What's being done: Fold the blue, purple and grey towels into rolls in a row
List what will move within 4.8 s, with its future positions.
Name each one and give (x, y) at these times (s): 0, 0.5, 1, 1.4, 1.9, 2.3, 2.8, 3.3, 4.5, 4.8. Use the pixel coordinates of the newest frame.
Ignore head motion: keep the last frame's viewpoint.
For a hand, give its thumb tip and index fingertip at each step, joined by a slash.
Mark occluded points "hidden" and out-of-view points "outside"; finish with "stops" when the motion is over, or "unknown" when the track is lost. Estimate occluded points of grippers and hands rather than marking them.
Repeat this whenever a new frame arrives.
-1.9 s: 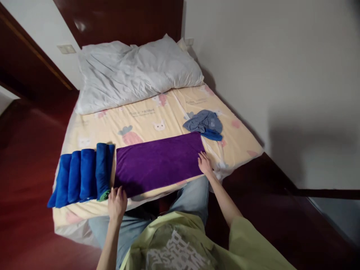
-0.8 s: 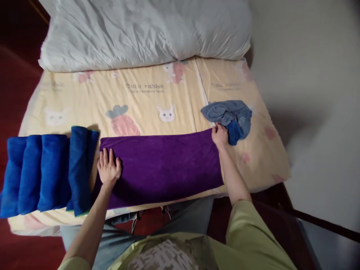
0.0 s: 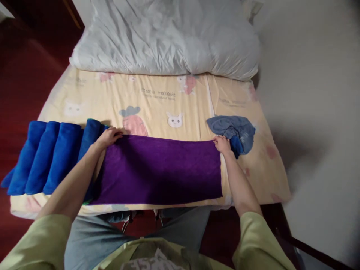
left hand: (122, 134)/(122, 134) (120, 125)/(118, 129) (145, 149)/(143, 139) (137, 187)/(140, 174) (103, 201)/(104, 188) (95, 198)/(95, 188) (94, 199)/(93, 192) (96, 199)/(91, 193) (167, 198)/(162, 203) (164, 200)/(157, 208)
right hand: (215, 141)/(213, 141) (218, 140)/(216, 139) (191, 149)/(194, 140) (214, 176)/(219, 171) (218, 191)/(223, 197) (219, 196)/(227, 203) unknown

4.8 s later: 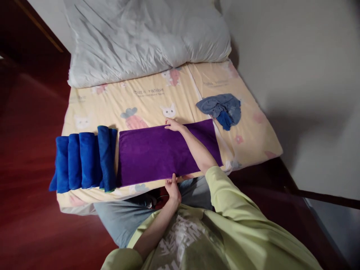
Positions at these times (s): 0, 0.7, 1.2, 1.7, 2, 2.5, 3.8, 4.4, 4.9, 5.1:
purple towel: (169, 151) (144, 150) (103, 126) (155, 114) (165, 119) (168, 119) (156, 129) (160, 159) stops
left hand: (174, 173)/(171, 181) (66, 165)/(71, 155) unknown
right hand: (165, 127)/(165, 124) (185, 102)/(184, 96) (195, 71)/(202, 42) (257, 59)/(272, 51) (277, 57)/(293, 55) (286, 79)/(301, 73) (203, 140)/(207, 133) (190, 176)/(191, 173) (191, 177)/(193, 176) (192, 158)/(192, 158)

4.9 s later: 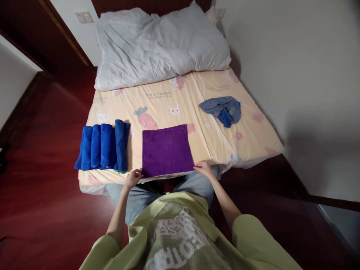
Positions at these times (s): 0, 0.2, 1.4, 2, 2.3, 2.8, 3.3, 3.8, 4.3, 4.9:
purple towel: (166, 151) (167, 151) (167, 150) (167, 150) (167, 150) (168, 150) (166, 144) stops
left hand: (143, 175)/(142, 174) (141, 162)/(140, 162) (145, 132)/(146, 132) (145, 131)/(146, 131) (147, 134)/(147, 132) (147, 131)/(146, 131) (144, 125)/(144, 125) (153, 129)/(152, 122) (161, 132)/(159, 125) (162, 132)/(161, 126)
right hand: (193, 166)/(195, 166) (195, 149)/(195, 150) (186, 127)/(185, 127) (186, 125)/(185, 126) (183, 127)/(184, 125) (180, 127)/(182, 125) (183, 120)/(182, 121) (174, 124)/(174, 119) (169, 127)/(168, 120) (170, 131)/(170, 124)

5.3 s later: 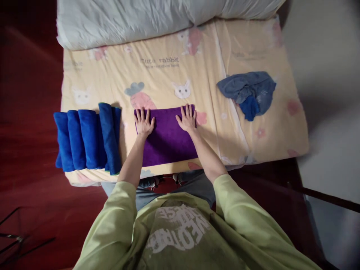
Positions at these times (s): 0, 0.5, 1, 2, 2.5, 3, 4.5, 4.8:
left hand: (155, 119)/(149, 110) (156, 169)/(155, 157) (140, 168)/(146, 161) (138, 160)/(139, 158) (139, 160)/(139, 157) (141, 159)/(139, 157) (142, 171)/(145, 164) (139, 166)/(141, 161)
right hand: (177, 116)/(182, 106) (188, 163)/(184, 153) (197, 158)/(190, 153) (199, 149)/(197, 149) (198, 150)/(198, 149) (198, 150)/(199, 148) (200, 162)/(194, 158) (200, 158)/(196, 155)

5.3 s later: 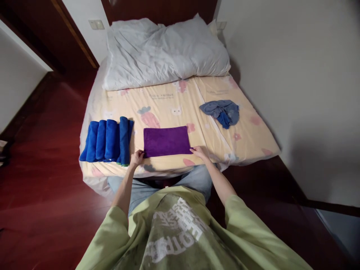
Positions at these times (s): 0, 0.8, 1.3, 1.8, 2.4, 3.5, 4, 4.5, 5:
purple towel: (166, 142) (167, 141) (167, 147) (167, 143) (167, 143) (167, 146) (167, 146) (166, 145) (167, 150)
left hand: (144, 153)/(144, 152) (147, 159)/(150, 152) (145, 165)/(149, 160) (145, 152)/(144, 151) (146, 153)/(146, 149) (144, 156)/(146, 153) (146, 151)/(146, 148) (148, 156)/(151, 147) (144, 159)/(149, 152)
right hand: (188, 148)/(192, 152) (189, 155)/(186, 149) (193, 161)/(187, 156) (189, 149)/(190, 149) (190, 151)/(188, 147) (190, 151)/(188, 149) (188, 147)/(189, 145) (186, 153)/(182, 147) (189, 152)/(184, 148)

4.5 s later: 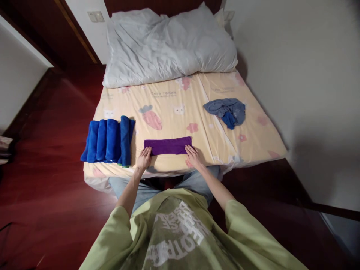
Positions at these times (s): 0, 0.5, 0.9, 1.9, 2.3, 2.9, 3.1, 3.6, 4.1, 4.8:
purple towel: (168, 146) (169, 151) (169, 146) (169, 145) (144, 144) (135, 144) (135, 145) (133, 140) (134, 141) (133, 136)
left hand: (150, 157)/(152, 147) (146, 160)/(151, 153) (145, 147)/(146, 144) (147, 154)/(149, 148) (141, 165)/(140, 164) (134, 161)/(134, 163) (133, 160)/(135, 164) (137, 151)/(133, 144) (138, 151)/(137, 142) (139, 148)/(137, 139)
right hand: (188, 154)/(184, 148) (192, 153)/(186, 149) (188, 144)/(188, 142) (184, 140)/(183, 136) (145, 120)/(146, 116) (129, 123)/(133, 122) (131, 123)/(135, 121) (131, 128)/(136, 119) (128, 127)/(128, 121) (207, 129)/(209, 124)

